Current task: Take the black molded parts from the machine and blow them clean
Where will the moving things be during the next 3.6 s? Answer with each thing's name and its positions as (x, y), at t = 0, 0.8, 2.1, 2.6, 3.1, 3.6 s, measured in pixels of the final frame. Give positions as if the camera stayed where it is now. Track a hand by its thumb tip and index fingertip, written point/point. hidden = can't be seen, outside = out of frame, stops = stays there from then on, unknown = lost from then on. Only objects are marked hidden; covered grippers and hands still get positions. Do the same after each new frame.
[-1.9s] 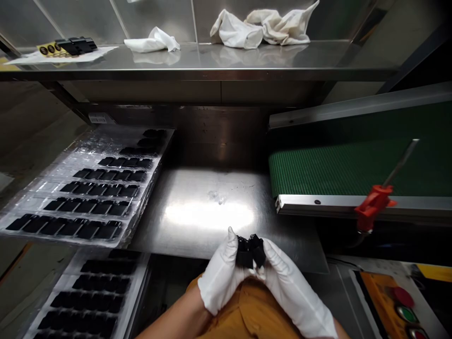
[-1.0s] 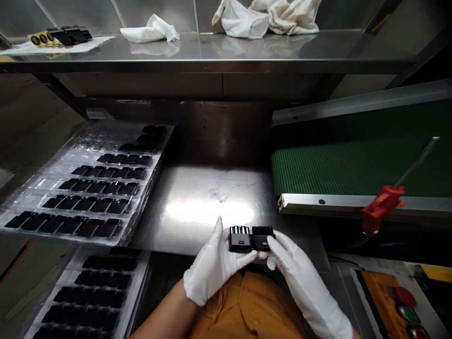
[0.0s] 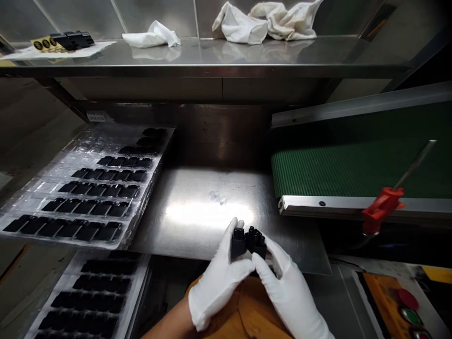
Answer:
black molded plastic part: (239, 244) (243, 261) (227, 244) (230, 256) (231, 254) (233, 251)
black molded plastic part: (256, 242) (268, 254) (260, 246) (270, 266) (270, 267) (267, 238)
left hand: (255, 257)/(236, 220) (242, 265)/(245, 230) (224, 220)/(230, 227) (214, 226)/(239, 226) (215, 229)/(244, 231) (251, 252)/(236, 225)
right hand: (253, 255)/(254, 233) (261, 259)/(262, 238) (269, 243)/(256, 236) (278, 258)/(263, 250) (279, 261)/(264, 254) (266, 239)/(263, 240)

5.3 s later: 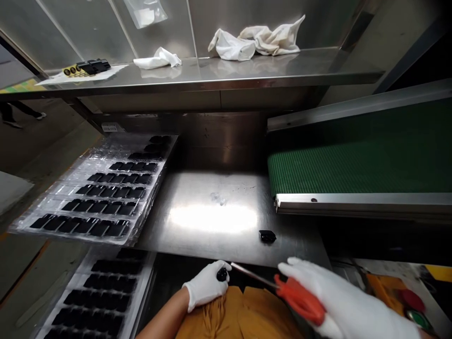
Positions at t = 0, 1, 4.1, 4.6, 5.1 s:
black molded plastic part: (222, 274) (233, 278) hidden hidden hidden
red air blow gun with metal nozzle: hidden (271, 295) (258, 289) (255, 286) (256, 285)
left hand: (225, 288)/(231, 273) (227, 294)/(238, 283) unknown

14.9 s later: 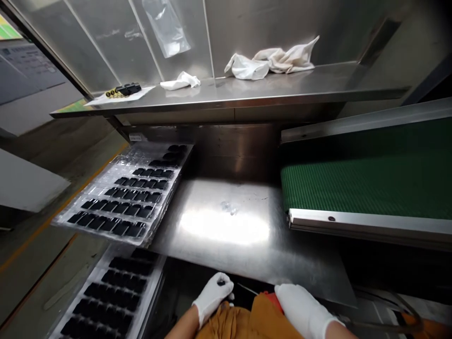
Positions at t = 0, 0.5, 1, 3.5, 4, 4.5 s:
black molded plastic part: (222, 282) (238, 290) (239, 288) hidden hidden hidden
left hand: (235, 279)/(230, 283) (246, 274)/(244, 290) (247, 270)/(243, 282) (245, 294)/(239, 292) unknown

